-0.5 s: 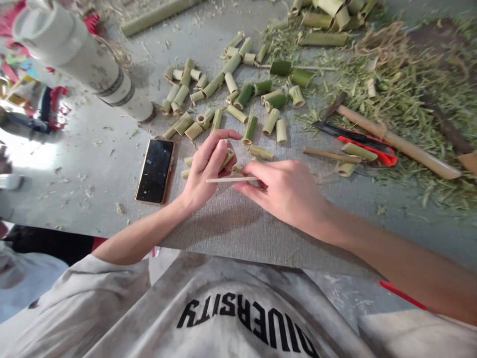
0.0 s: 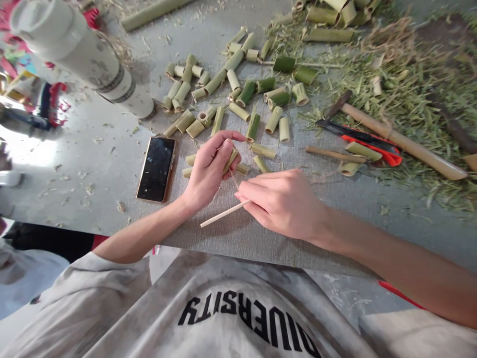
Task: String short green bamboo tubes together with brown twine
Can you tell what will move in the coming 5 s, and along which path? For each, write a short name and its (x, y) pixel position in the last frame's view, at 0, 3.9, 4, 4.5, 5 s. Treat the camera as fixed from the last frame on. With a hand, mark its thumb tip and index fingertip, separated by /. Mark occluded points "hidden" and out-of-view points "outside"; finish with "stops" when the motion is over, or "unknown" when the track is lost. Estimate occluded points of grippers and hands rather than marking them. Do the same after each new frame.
thin bamboo stick: (235, 209) hidden outside (372, 94) (390, 92)
brown twine: (236, 182) (349, 176) (339, 167) (321, 175) (239, 181)
pale green bamboo tube: (230, 162) (199, 141) (196, 138) (195, 153) (214, 158)
left hand: (236, 136)/(244, 142) (225, 162)/(207, 146) (222, 153)/(204, 143) (215, 146)/(207, 144) (220, 168)/(229, 148)
right hand: (240, 193)/(250, 205) outside (394, 1)/outside (362, 96)/(356, 86) (269, 173)/(270, 164)

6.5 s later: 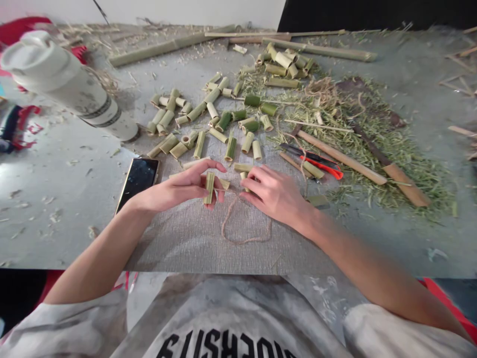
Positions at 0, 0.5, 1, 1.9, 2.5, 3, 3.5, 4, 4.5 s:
brown twine: (242, 242) (243, 245) (244, 251) (246, 252) (248, 249) (247, 253) (252, 249) (251, 253) (235, 256)
pale green bamboo tube: (209, 188) (214, 190) (214, 209) (214, 216) (216, 188) (210, 188) (204, 187) hidden hidden
slim green bamboo tube: (244, 180) (245, 181) (263, 173) hidden hidden hidden (283, 165) stops
yellow-green bamboo tube: (243, 167) (243, 167) (243, 167) (243, 167) (255, 168) (288, 152) (310, 144) (298, 215) (251, 242)
left hand: (213, 193)/(225, 175) (220, 198)/(219, 193) (217, 222)/(218, 221) (213, 230)/(219, 226) (222, 194)/(228, 185) (218, 194)/(219, 190) (212, 188)/(211, 185) (235, 214)/(251, 197) (235, 199)/(241, 195)
right hand: (243, 191)/(242, 188) (252, 183)/(243, 180) (264, 172)/(250, 166) (273, 164)/(265, 154) (259, 174)/(257, 166) (282, 155)/(284, 158) (303, 145)/(309, 150) (261, 201)/(279, 216) (237, 229)/(245, 237)

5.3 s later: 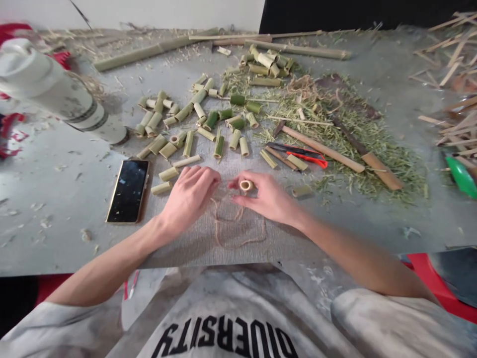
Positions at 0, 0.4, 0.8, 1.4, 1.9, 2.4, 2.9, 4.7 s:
yellow-green bamboo tube: (246, 185) (296, 141) (253, 182) (247, 180) (237, 183) (225, 187) (239, 186) (197, 209)
left hand: (214, 181)/(216, 188) (197, 170)/(197, 162) (242, 206)/(239, 179) (212, 180)/(214, 187) (218, 184)/(218, 189) (217, 190)/(224, 174) (229, 183)/(229, 174) (207, 209)/(207, 196)
right hand: (231, 196)/(245, 192) (265, 160)/(285, 160) (235, 190)/(248, 195) (244, 181)/(245, 180) (236, 188)/(237, 185) (231, 192)/(226, 187) (235, 195)/(241, 184) unknown

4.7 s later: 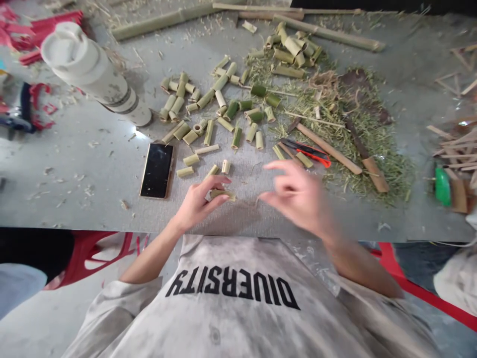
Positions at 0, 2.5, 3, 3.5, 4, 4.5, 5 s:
brown twine: hidden (334, 176) (313, 180) (294, 184) (255, 213) (253, 214) (250, 219)
yellow-green bamboo tube: (220, 194) (205, 181) stops
light green bamboo tube: (251, 132) (251, 132) (251, 132) (251, 132) (251, 132) (252, 131) (249, 170)
left hand: (228, 195)/(228, 184) (249, 180)/(255, 178) (229, 212)/(242, 214) (204, 204)/(214, 199) (212, 194)/(216, 195) (227, 160)/(231, 157) (239, 174)/(241, 154)

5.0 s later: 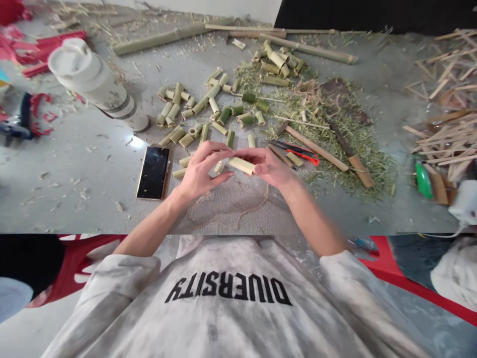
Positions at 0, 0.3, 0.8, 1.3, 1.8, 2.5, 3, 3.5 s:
brown twine: (244, 213) (241, 218) (243, 220) (243, 220) (247, 215) (251, 243) (258, 291) (226, 247)
light green bamboo tube: (241, 165) (240, 171) (242, 176) (237, 187) (242, 199) (254, 197) stops
stubby pale bamboo tube: (220, 166) (219, 169) (218, 172) hidden hidden hidden (218, 195) (218, 195)
left hand: (233, 172)/(234, 153) (231, 169)/(232, 162) (234, 177)/(233, 165) (230, 176)/(234, 168) (237, 184)/(244, 183) (233, 179)/(238, 178) (257, 283)/(275, 256) (209, 243)/(211, 252)
right hand: (252, 170)/(232, 157) (247, 165)/(233, 162) (244, 158)/(238, 158) (239, 172)/(242, 175) (246, 159)/(243, 151) unknown

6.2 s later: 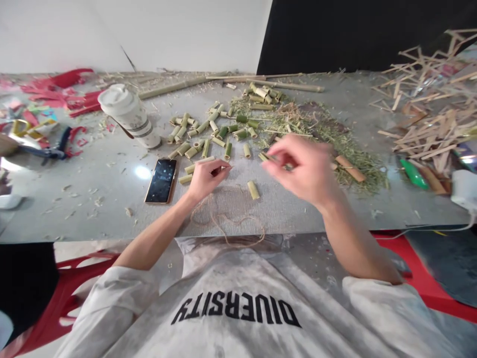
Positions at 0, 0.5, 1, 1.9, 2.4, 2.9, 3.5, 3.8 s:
light green bamboo tube: (253, 190) (242, 171) (241, 177) (239, 181) stops
left hand: (228, 169)/(229, 172) (229, 172)/(232, 176) (229, 177)/(233, 180) (228, 178)/(232, 181) (230, 181)/(231, 183) (228, 177)/(224, 184) (229, 178)/(230, 183) (229, 179)/(230, 182)
right hand: (256, 180)/(260, 163) (242, 183)/(239, 166) (245, 187)/(238, 172) (243, 190)/(237, 176) stops

